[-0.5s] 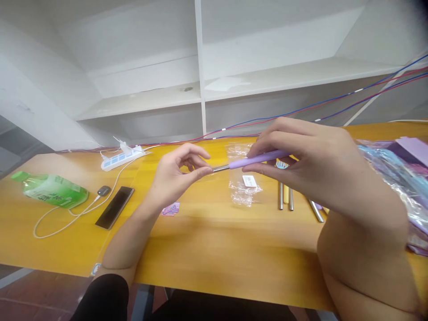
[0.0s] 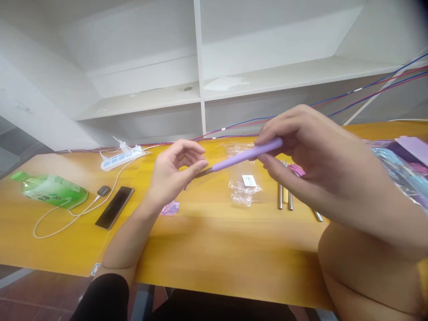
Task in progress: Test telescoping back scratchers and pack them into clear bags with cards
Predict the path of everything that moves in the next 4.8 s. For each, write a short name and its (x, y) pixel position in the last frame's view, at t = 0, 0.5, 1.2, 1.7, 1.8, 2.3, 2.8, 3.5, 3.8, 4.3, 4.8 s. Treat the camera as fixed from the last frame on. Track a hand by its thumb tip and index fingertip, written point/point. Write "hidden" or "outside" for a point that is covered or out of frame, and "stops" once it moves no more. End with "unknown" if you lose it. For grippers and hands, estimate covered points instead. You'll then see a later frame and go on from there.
purple telescoping back scratcher: (229, 163) (216, 177) (207, 179) (199, 184) (199, 184) (201, 180) (199, 182) (208, 178) (212, 180) (207, 177) (210, 193)
clear plastic bag: (190, 180) (194, 197) (197, 191) (192, 194) (192, 193) (197, 187) (197, 188) (205, 182) (210, 183) (206, 181) (210, 199)
left hand: (210, 165)/(202, 154) (217, 171)/(207, 160) (210, 163)/(199, 153) (208, 161)/(197, 153) (209, 160)/(196, 152) (206, 157)/(193, 151) (207, 157)/(194, 152) (208, 157)/(205, 147) (210, 158)/(210, 153) (206, 156)/(207, 151) (205, 159)/(209, 143)
right hand: (263, 158)/(258, 151) (257, 148)/(238, 136) (249, 149)/(226, 142) (235, 155)/(217, 151) (231, 159)/(211, 157) (253, 147)/(226, 142) (240, 153)/(221, 148) (213, 160)/(208, 144) (209, 163)/(214, 150) (214, 157)/(212, 139) (218, 158)/(208, 157)

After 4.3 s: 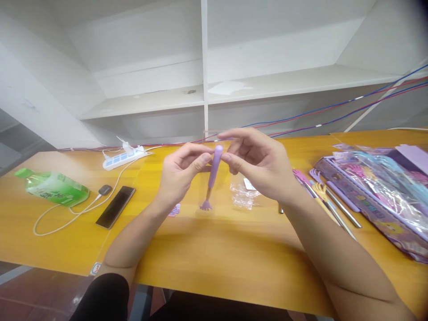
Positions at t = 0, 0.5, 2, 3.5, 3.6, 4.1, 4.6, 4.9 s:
purple telescoping back scratcher: (212, 178) (215, 194) (215, 189) (217, 209) (219, 211) (221, 215) (218, 206) (209, 167)
clear plastic bag: (211, 183) (215, 200) (215, 191) (216, 212) (219, 214) (222, 220) (219, 210) (212, 169)
left hand: (212, 158)/(212, 153) (211, 161)/(216, 145) (215, 165)/(203, 150) (218, 173)/(211, 188) (218, 172)/(211, 189) (217, 173)/(209, 192) (212, 165)/(209, 177) (180, 134)/(182, 147)
right hand: (220, 159)/(218, 141) (223, 160)/(214, 159) (215, 171)/(230, 171) (216, 180)/(216, 191) (217, 180)/(216, 193) (221, 180)/(222, 196) (225, 171)/(230, 188) (218, 194)/(226, 190)

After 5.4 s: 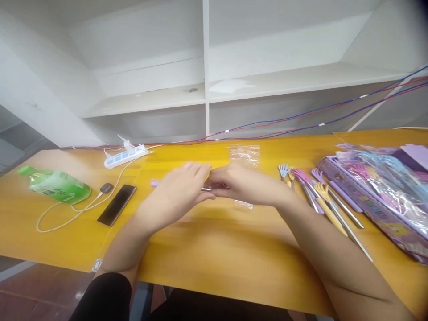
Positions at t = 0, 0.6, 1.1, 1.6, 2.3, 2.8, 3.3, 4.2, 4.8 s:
purple telescoping back scratcher: (203, 189) (175, 152) (180, 145) (180, 158) (217, 180) (214, 184) (213, 192) (203, 189) (208, 186)
clear plastic bag: (203, 189) (179, 149) (184, 143) (183, 155) (219, 177) (215, 180) (216, 186) (204, 189) (210, 183)
pink printed card: hidden (168, 206) (176, 211) (193, 187) (234, 127) (244, 136) (251, 144) (213, 168) (220, 156)
left hand: (211, 190)/(205, 179) (174, 160)/(175, 158) (178, 154)/(180, 148) (187, 139)/(189, 140) (226, 159)/(222, 164) (218, 155)/(218, 160) (217, 157)/(213, 166) (202, 147)/(208, 154) (208, 151)/(211, 152)
right hand: (210, 191)/(212, 193) (182, 207)/(177, 203) (178, 214)/(173, 211) unknown

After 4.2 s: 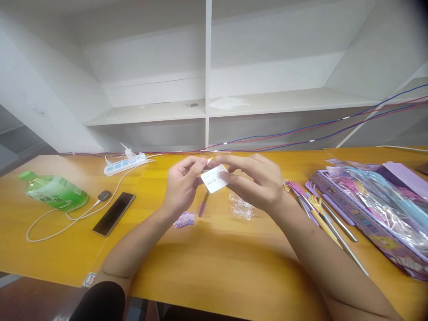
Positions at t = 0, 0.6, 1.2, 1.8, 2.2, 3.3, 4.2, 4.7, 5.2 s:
purple telescoping back scratcher: (205, 198) (210, 195) (214, 205) (203, 207) (209, 212) (210, 216) (209, 219) (210, 216) (209, 215)
clear plastic bag: (207, 198) (212, 193) (215, 200) (205, 204) (211, 208) (212, 212) (211, 216) (212, 213) (210, 211)
pink printed card: (215, 178) (222, 167) (235, 165) (245, 161) (222, 170) (218, 178) (216, 188) (215, 185) (212, 182)
left hand: (206, 159)/(210, 165) (211, 162)/(213, 163) (220, 170)/(219, 167) (210, 169)/(204, 175) (211, 165)/(205, 175) (209, 165)/(203, 179) (210, 170)/(202, 182) (208, 166)/(205, 179) (206, 165)/(201, 177)
right hand: (225, 173)/(220, 174) (227, 172)/(228, 174) (232, 167)/(235, 171) (255, 167)/(241, 161) (233, 172)/(234, 169) (232, 177)/(224, 173) (232, 186)/(223, 185) (231, 189)/(221, 182) (231, 185)/(218, 175)

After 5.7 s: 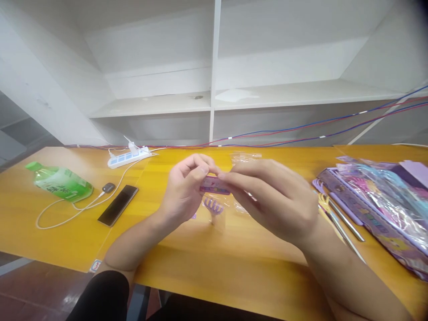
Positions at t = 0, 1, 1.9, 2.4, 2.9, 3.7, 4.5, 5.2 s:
purple telescoping back scratcher: (213, 212) (210, 208) (223, 198) (214, 198) (211, 200) (210, 199) (229, 189) hidden
clear plastic bag: (215, 209) (211, 205) (224, 195) (217, 195) (213, 199) (213, 198) (228, 188) (236, 182)
pink printed card: (215, 185) (214, 181) (225, 168) (223, 157) (225, 159) (226, 162) (233, 167) (240, 175)
left hand: (213, 163)/(205, 178) (211, 162)/(211, 172) (220, 167)/(227, 163) (225, 163)/(228, 167) (222, 167)/(229, 171) (222, 167)/(227, 168) (231, 179)/(236, 177) (237, 189)/(250, 176)
right hand: (232, 182)/(220, 179) (235, 182)/(224, 178) (236, 162)/(233, 166) (241, 155)/(223, 154) (234, 163)/(229, 161) (247, 182)/(240, 182) (231, 176)/(242, 175) (223, 179)/(244, 178)

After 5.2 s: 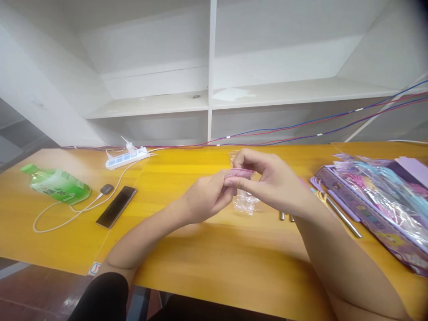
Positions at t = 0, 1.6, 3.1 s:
clear plastic bag: (234, 182) (203, 186) hidden
pink printed card: (238, 175) (192, 142) hidden
left hand: (235, 188)/(248, 175) (197, 147)/(199, 148) (210, 153)/(217, 153)
right hand: (221, 179)/(242, 177) (231, 173)/(242, 172) unknown

